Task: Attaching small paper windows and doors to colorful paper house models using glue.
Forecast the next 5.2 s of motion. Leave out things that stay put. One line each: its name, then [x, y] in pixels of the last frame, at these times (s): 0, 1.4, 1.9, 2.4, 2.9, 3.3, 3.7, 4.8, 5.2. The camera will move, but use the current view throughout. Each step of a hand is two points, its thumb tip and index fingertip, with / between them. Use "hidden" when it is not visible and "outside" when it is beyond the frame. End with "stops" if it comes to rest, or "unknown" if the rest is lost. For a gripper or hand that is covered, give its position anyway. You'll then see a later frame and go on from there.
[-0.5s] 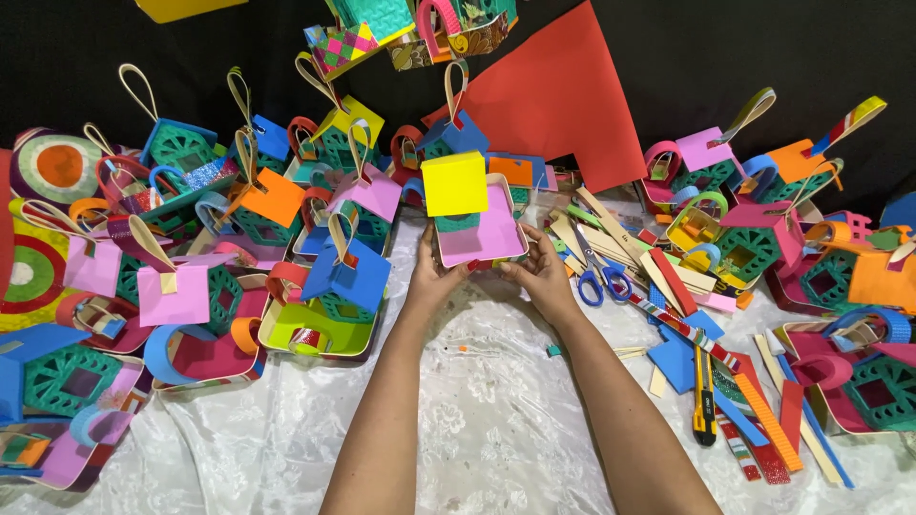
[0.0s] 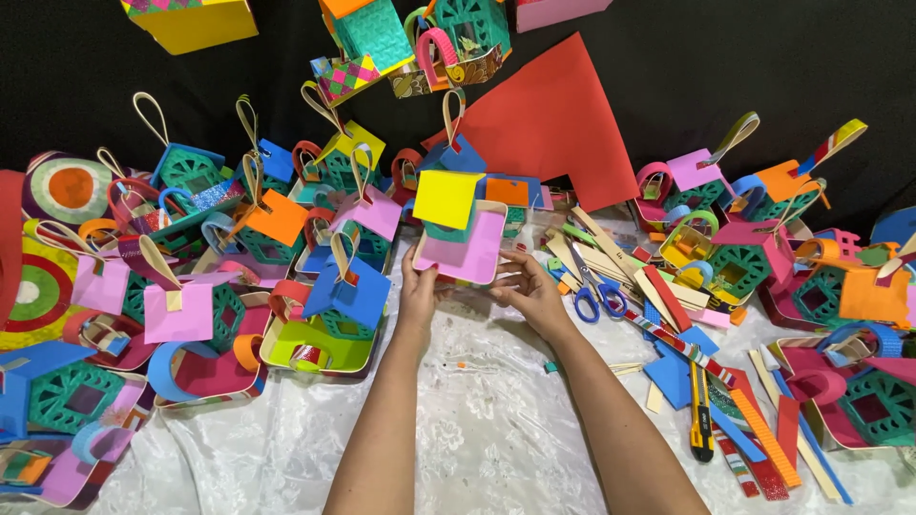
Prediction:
yellow-roofed paper house on pink tray: [457, 229] [486, 234] [490, 228] [490, 229] [489, 232] [482, 231] [485, 241] [488, 247] [488, 249]
blue-handled scissors: [594, 290] [594, 290] [594, 290] [594, 290] [594, 290] [594, 290] [594, 290] [571, 260] [548, 267]
left hand: [434, 265]/[416, 243] [464, 286]/[463, 276] [451, 275]/[453, 255] [456, 286]/[460, 244] [463, 289]/[471, 251] [470, 294]/[479, 258] [475, 299]/[484, 265] [491, 306]/[499, 274] [500, 316]/[511, 288]
right hand: [489, 293]/[501, 252] [522, 258]/[526, 242] [507, 274]/[525, 230] [505, 271]/[529, 229] [508, 272]/[523, 234] [506, 269]/[525, 230] [516, 276]/[537, 236] [552, 287]/[556, 270] [523, 276]/[545, 264]

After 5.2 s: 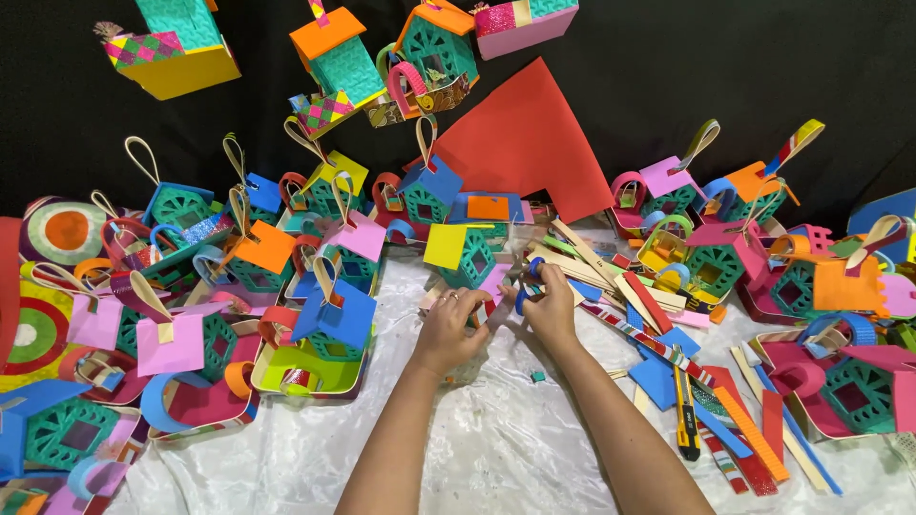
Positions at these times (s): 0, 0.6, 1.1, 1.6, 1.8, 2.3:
yellow-roofed paper house on pink tray: [467, 263] [465, 262] [463, 262] [464, 273] [467, 280] [496, 294]
blue-handled scissors: [525, 278] [529, 281] [535, 281] [545, 279] [543, 282] [556, 282]
left hand: [482, 327]/[491, 299] [486, 328]/[488, 295] [474, 310]/[470, 285] [500, 326]/[502, 301] [507, 326]/[512, 308] [471, 301]/[478, 297]
right hand: [504, 288]/[524, 274] [507, 286]/[514, 280] [510, 287]/[531, 270] [519, 285]/[529, 265] [514, 285]/[528, 265] [532, 293]/[544, 273]

